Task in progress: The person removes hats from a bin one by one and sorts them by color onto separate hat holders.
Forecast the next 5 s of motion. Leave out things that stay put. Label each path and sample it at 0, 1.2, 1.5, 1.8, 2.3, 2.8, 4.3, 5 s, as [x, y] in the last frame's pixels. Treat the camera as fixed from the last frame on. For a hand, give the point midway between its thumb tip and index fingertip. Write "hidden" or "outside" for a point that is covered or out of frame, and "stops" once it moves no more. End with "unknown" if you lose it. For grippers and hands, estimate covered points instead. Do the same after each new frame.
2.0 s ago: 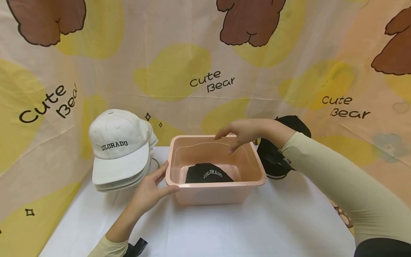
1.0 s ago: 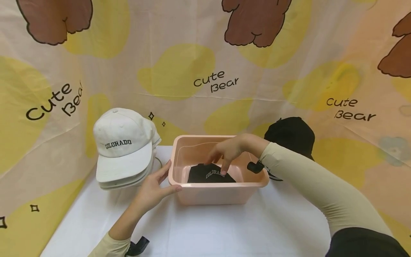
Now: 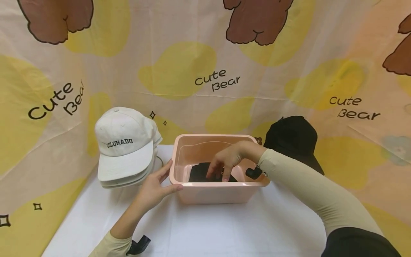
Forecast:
black COLORADO baseball cap: [208, 173] [209, 172] [210, 172] [211, 171] [211, 168] [214, 163] [223, 140] [231, 124]
right hand: [213, 182] [216, 175] [217, 168] [216, 166] [214, 156] [219, 147] [251, 131] [266, 123]

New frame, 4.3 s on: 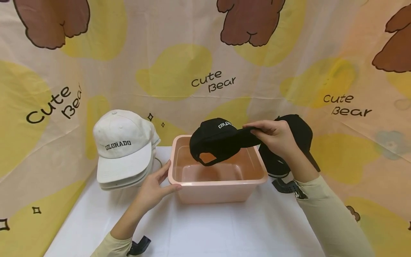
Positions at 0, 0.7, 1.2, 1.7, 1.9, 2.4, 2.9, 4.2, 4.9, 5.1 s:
black COLORADO baseball cap: [220, 139] [227, 123] [242, 111] [261, 100] [269, 94] [283, 90] [290, 96] [290, 119] [288, 128] [288, 129]
right hand: [246, 130] [261, 121] [278, 111] [297, 103] [305, 97] [314, 93] [319, 98] [317, 130] [313, 143] [312, 145]

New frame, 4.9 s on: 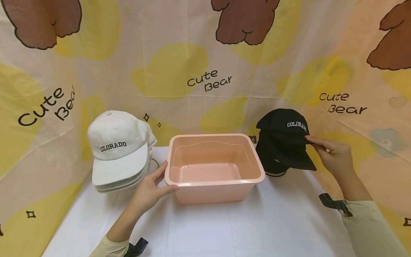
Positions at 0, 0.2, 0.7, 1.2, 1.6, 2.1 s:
black COLORADO baseball cap: [284, 126] [284, 128] [284, 133] [284, 136] stops
right hand: [309, 142] [308, 144] [306, 151] [304, 157] [302, 161] [297, 163]

